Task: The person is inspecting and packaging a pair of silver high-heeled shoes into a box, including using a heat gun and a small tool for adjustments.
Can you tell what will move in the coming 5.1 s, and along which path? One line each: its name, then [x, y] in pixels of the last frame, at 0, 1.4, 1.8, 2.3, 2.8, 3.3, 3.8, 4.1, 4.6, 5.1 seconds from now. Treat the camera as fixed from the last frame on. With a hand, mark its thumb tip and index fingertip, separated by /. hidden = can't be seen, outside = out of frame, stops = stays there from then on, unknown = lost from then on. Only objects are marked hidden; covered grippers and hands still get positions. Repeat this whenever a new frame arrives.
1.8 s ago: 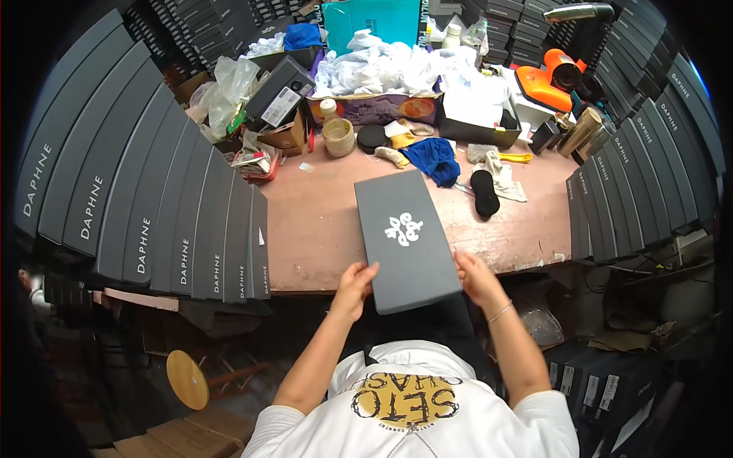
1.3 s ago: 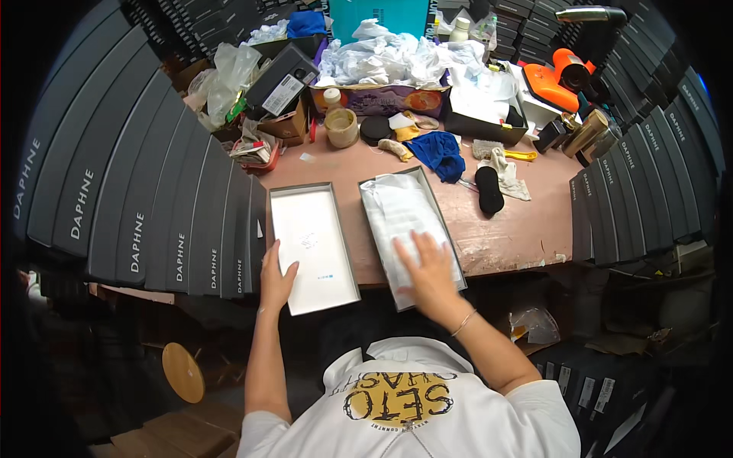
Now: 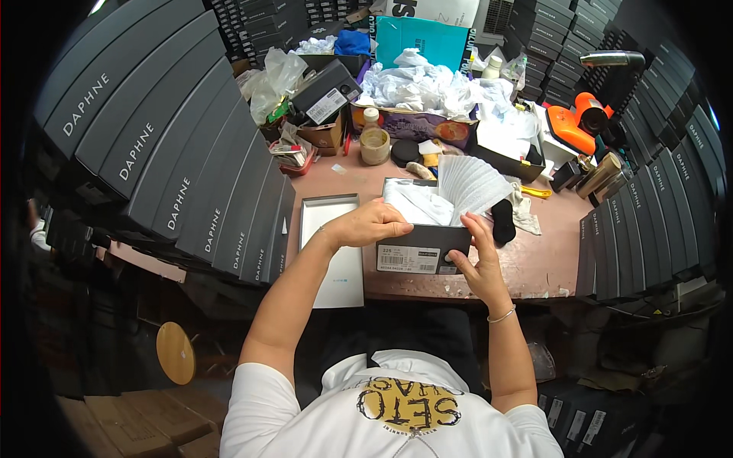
white foam sheet: [472, 187] [415, 240] [434, 233] [348, 242] [330, 256] [385, 237] [389, 219] stops
white shoe dust bag: [417, 203] [445, 188] [476, 205] [483, 218] stops
white shoe dust bag: hidden hidden hidden [397, 237] [397, 237] [397, 237] [397, 237] [408, 224] [390, 251] [399, 246]
left hand: [411, 227]/[403, 236] [419, 312]/[420, 281] [448, 297]/[440, 263] [313, 285]/[305, 273] [356, 257]/[349, 243] [401, 243]/[388, 224] [374, 264]/[370, 247] [374, 244]/[347, 218] [317, 239]/[345, 234] [298, 186]/[325, 192]
right hand: [450, 253]/[463, 218] [469, 204]/[458, 173] [467, 231]/[471, 212] [383, 280]/[390, 239] [400, 268]/[410, 246] [471, 260]/[473, 258] [445, 253]/[456, 227] [417, 260]/[416, 229] [394, 315]/[376, 300] [495, 263]/[485, 249]

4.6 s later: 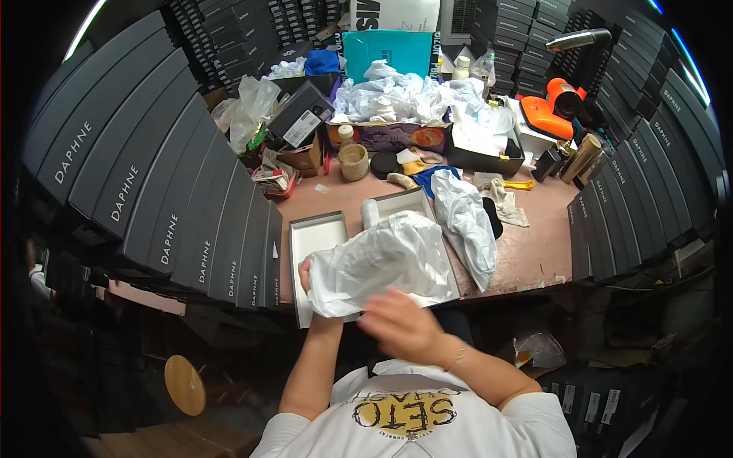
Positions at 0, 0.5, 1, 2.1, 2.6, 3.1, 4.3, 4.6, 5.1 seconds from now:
white shoe dust bag: [378, 263] [385, 257] [408, 215] [401, 236] [413, 267] stops
silver high-heeled shoe: hidden [480, 262] [514, 251] [489, 263] [415, 286] [415, 289] [378, 320] [380, 332] [388, 323]
white tissue paper wad: hidden hidden hidden hidden hidden hidden [427, 274] [401, 253] [404, 251]
left hand: [306, 260]/[333, 251] [281, 210]/[308, 213] [341, 220]/[369, 203] [402, 273]/[397, 260] [369, 261]/[395, 254] [377, 272]/[389, 264] [373, 326]/[379, 315] [385, 349]/[371, 319] [396, 343]/[364, 316]
right hand: [388, 325]/[368, 312] [483, 261]/[472, 248] [530, 259]/[520, 247] [518, 283]/[526, 266] [463, 303]/[436, 315] [456, 318]/[434, 329] [428, 278]/[437, 270] [394, 271]/[393, 261] [390, 318]/[389, 311]

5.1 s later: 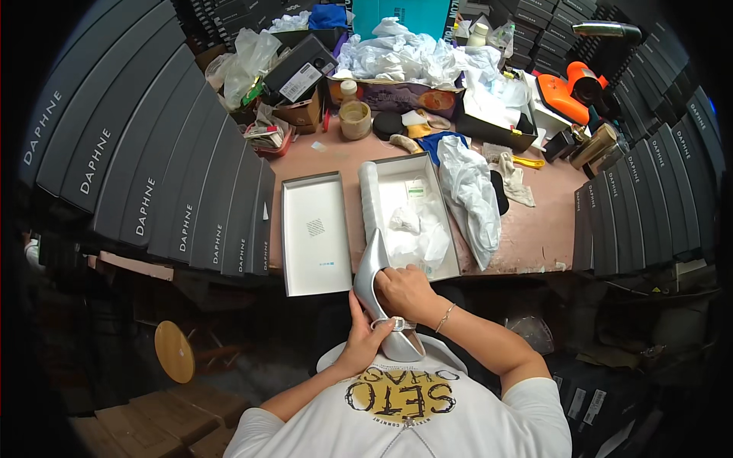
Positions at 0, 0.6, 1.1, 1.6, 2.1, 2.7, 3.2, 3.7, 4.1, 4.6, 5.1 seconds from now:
silver high-heeled shoe: [381, 298] [380, 299] [377, 299] [355, 292] [352, 281] [359, 273] [373, 283] [338, 281] [355, 289] [325, 262] [306, 248]
white tissue paper wad: [404, 220] [404, 220] [404, 220] [404, 220] [404, 220] [404, 220] [404, 220] [397, 204] [355, 253] [336, 227] [302, 216]
white cardboard toe insert: hidden hidden hidden [403, 266] [390, 247] [409, 194] [372, 226] [340, 254] hidden hidden hidden
left hand: [389, 320]/[356, 287] [378, 313]/[357, 288] [366, 309]/[354, 286] [344, 291]/[346, 274] [334, 265]/[362, 264] [338, 252]/[368, 250] [368, 280]/[353, 251] [339, 277]/[340, 259] [362, 290]/[346, 261] [324, 254]/[353, 251] [287, 242]/[316, 234]
right hand: [383, 292]/[383, 284] [378, 293]/[384, 283] [374, 296]/[375, 284] [418, 244]/[413, 221] [413, 263]/[404, 245] [418, 209]/[417, 203] [374, 270]/[373, 262] [395, 220]/[396, 203] [362, 264]/[357, 244] [400, 253]/[406, 237] [430, 260]/[436, 250]

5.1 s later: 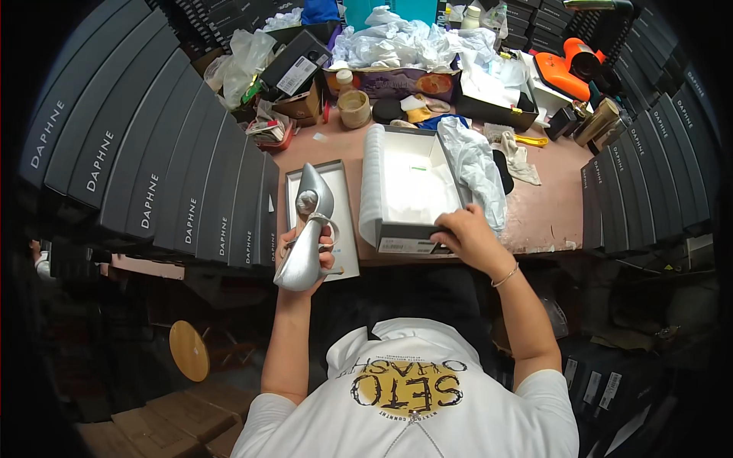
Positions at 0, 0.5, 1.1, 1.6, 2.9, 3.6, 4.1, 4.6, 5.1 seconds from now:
white shoe dust bag: [475, 172] [475, 172] [471, 176] [394, 189] [350, 177] [405, 170] stops
silver high-heeled shoe: [306, 229] [299, 206] [317, 209] stops
silver high-heeled shoe: hidden hidden hidden hidden [534, 209] [389, 290] [373, 273] stops
white tissue paper wad: [306, 203] [299, 182] [315, 203] stops
white tissue paper wad: hidden hidden hidden hidden hidden [383, 276] [365, 256] [383, 229] [397, 208]
left hand: [292, 229]/[320, 220] [284, 209]/[311, 202] [359, 234]/[349, 211] [392, 253]/[392, 233] [315, 183]/[308, 167] [396, 296]/[392, 268] [376, 289]/[371, 260] [377, 288]/[373, 255] [389, 296]/[360, 253]
right hand: [435, 240]/[441, 230] [432, 226]/[437, 217] [480, 208]/[489, 185] [417, 250]/[420, 224] [583, 234]/[569, 222] [400, 284]/[397, 269] [387, 255]/[383, 240] [407, 207]/[410, 205] [380, 266]/[380, 260]

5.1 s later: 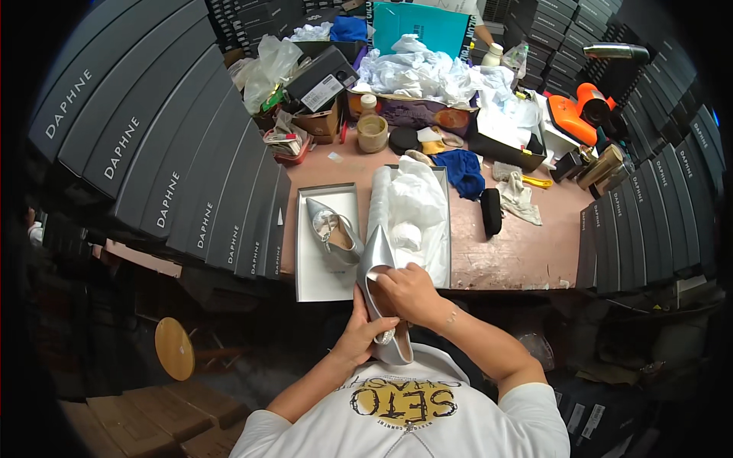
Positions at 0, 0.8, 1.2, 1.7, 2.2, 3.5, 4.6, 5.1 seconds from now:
silver high-heeled shoe: [383, 295] [370, 289] [365, 304] [391, 313] [380, 323] [374, 310] [377, 301] [385, 297]
white tissue paper wad: [405, 237] [405, 237] [405, 237] [405, 237] [405, 237] [405, 237] [372, 291] [387, 278]
white cardboard toe insert: [376, 275] [430, 208] [430, 208] [430, 208] [430, 208] [374, 302] hidden hidden
left hand: [393, 321]/[367, 276] [338, 251]/[344, 235] [339, 251]/[348, 250] [375, 252]/[386, 252] [358, 269]/[364, 260] [382, 334]/[352, 291] [382, 321]/[354, 284] [389, 325]/[365, 278]
right hand: [386, 291]/[387, 286] [355, 294]/[362, 284] [342, 304]/[346, 298] [372, 303]/[374, 282] [354, 303]/[365, 280] [388, 314]/[385, 287] [391, 293]/[386, 277] [385, 286]/[395, 253]

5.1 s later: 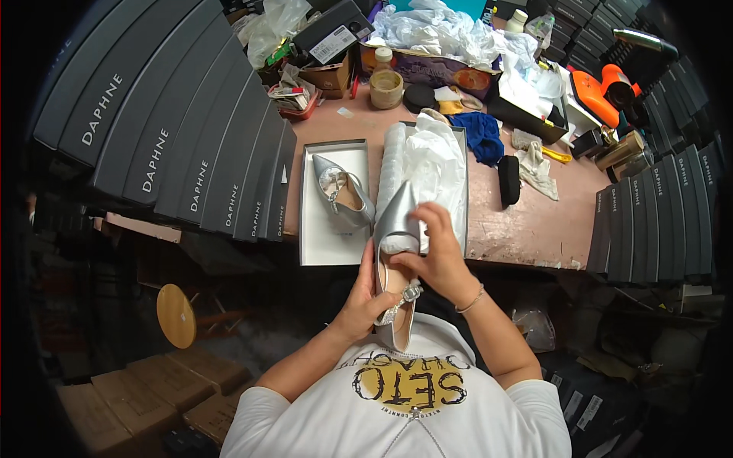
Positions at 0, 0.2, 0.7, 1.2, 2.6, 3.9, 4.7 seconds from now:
silver high-heeled shoe: [341, 191] [341, 191] [341, 191] [343, 190] [363, 246] [374, 189] [397, 219]
silver high-heeled shoe: [397, 266] [403, 254] [388, 200] [427, 205] [447, 233] [488, 212] [488, 212]
white tissue paper wad: [400, 244] [403, 222] [386, 181] hidden hidden hidden hidden
left hand: [400, 295]/[376, 242] [396, 279]/[390, 229] [378, 206]/[370, 184] [337, 202]/[329, 198] [367, 237]/[387, 245] [381, 241]/[364, 201] [406, 286]/[388, 245]
right hand: [397, 253]/[410, 217] [395, 240]/[410, 181] [430, 265]/[419, 214] [440, 239]/[427, 218] [475, 274]/[457, 244] [412, 245]/[423, 198] [413, 247]/[419, 206]

